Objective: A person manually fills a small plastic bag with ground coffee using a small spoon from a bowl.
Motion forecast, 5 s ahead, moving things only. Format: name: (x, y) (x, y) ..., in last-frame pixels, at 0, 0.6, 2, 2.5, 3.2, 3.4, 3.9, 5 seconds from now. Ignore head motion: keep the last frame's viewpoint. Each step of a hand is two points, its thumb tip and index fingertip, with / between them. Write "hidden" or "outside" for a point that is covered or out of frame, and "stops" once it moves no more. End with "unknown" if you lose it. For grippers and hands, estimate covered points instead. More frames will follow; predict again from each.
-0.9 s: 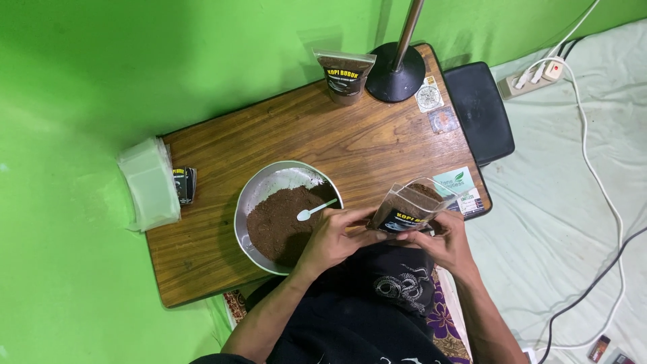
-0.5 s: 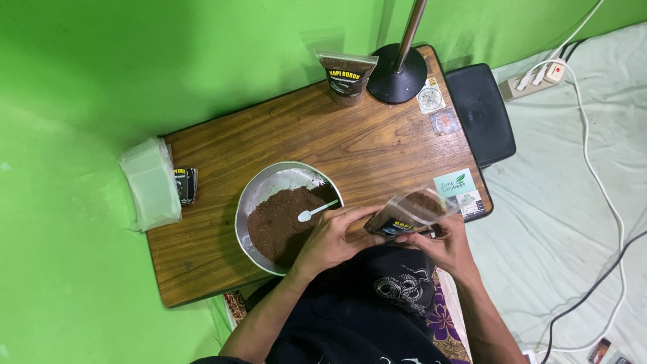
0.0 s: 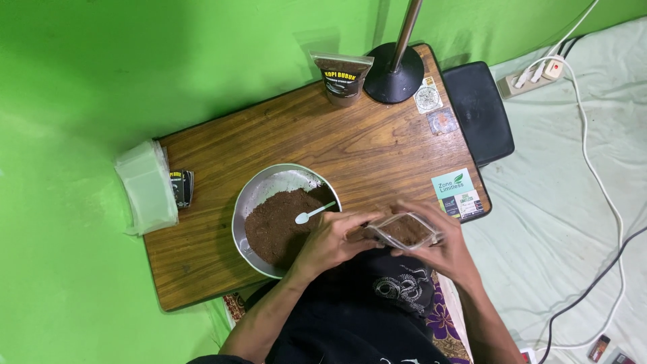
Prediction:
clear labeled pouch of ground coffee: (401, 230) (401, 232) (398, 222) (401, 225) (366, 220) (349, 224) (312, 227) (287, 225)
left hand: (379, 244)/(384, 219) (383, 239)/(389, 215) (390, 233)/(393, 205) (390, 232)/(395, 205) (359, 235)/(353, 220) (341, 242)/(334, 221) (302, 245)/(297, 228) (284, 253)/(276, 241)
right hand: (389, 249)/(395, 205) (406, 244)/(402, 215) (403, 231)/(397, 205) (410, 231)/(402, 204) (379, 243)/(379, 223) (354, 238)/(356, 214) (330, 233)/(327, 215) (296, 248)/(294, 227)

